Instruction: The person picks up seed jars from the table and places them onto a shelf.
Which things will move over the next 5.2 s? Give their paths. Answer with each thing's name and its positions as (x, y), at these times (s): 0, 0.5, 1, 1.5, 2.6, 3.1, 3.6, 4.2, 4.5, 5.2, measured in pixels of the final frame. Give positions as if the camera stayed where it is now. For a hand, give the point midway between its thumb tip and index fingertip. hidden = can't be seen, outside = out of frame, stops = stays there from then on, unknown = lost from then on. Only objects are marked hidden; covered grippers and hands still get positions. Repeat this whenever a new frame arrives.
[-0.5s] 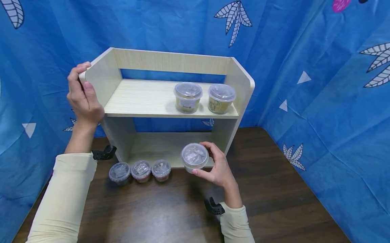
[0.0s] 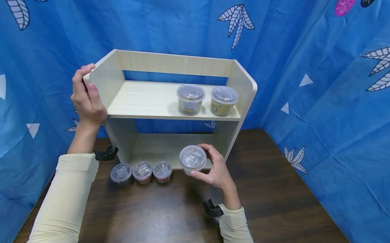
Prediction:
large clear lidded seed jar with label: (193, 160) (192, 156) (190, 154) (187, 148) (176, 138) (169, 132) (163, 126) (159, 118) (156, 114) (150, 110)
right hand: (193, 160) (192, 156) (191, 153) (188, 147) (177, 135) (170, 129) (164, 125) (160, 116) (157, 112) (151, 108)

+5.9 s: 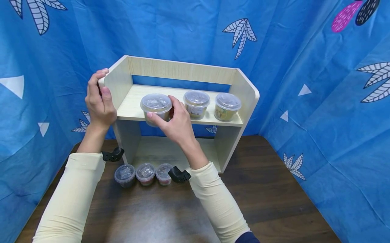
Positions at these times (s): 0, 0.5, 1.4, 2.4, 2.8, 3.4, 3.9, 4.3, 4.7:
large clear lidded seed jar with label: (157, 109) (156, 107) (155, 102) stops
right hand: (157, 105) (157, 102) (156, 99) (156, 96) (156, 96) (159, 100) (164, 109) (167, 115) (168, 122)

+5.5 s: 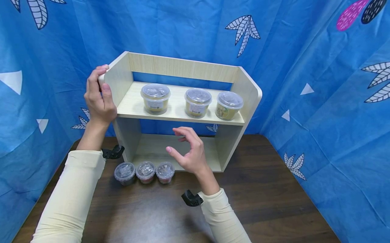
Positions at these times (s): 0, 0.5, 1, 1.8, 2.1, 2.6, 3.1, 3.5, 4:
right hand: (169, 140) (170, 146) (170, 149) (170, 156) (169, 159) (169, 163) (169, 167) (169, 168) (168, 170)

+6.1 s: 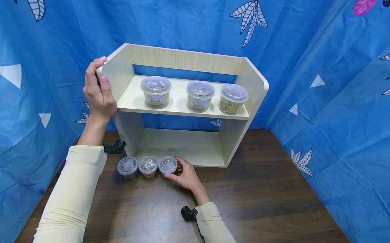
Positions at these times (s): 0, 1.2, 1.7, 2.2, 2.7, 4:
small clear lidded seed jar with red label: (168, 167) (173, 163) (178, 161) (183, 159) (188, 156) (201, 153)
right hand: (168, 167) (173, 164) (178, 161) (183, 159) (189, 157) (202, 154)

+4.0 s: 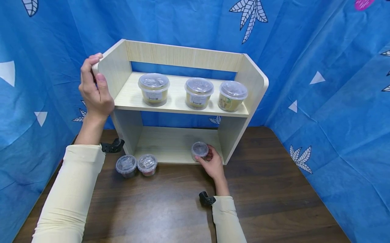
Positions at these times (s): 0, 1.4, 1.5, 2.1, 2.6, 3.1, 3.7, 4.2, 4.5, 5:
right hand: (201, 152) (204, 147) (204, 145) (199, 144) (191, 147) (182, 151) (168, 156) (162, 159) (159, 161) (153, 162)

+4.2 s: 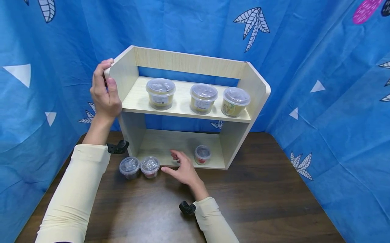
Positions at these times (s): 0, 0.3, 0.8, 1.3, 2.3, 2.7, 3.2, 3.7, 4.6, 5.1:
small clear lidded seed jar with red label: (150, 167) (150, 167) (150, 167) (150, 167) (150, 166) (150, 166) (151, 166) (152, 165) (157, 162) (160, 160)
right hand: (165, 161) (162, 162) (157, 164) (152, 166) (151, 167) (150, 168) (150, 168) (151, 167) (157, 164) (161, 161)

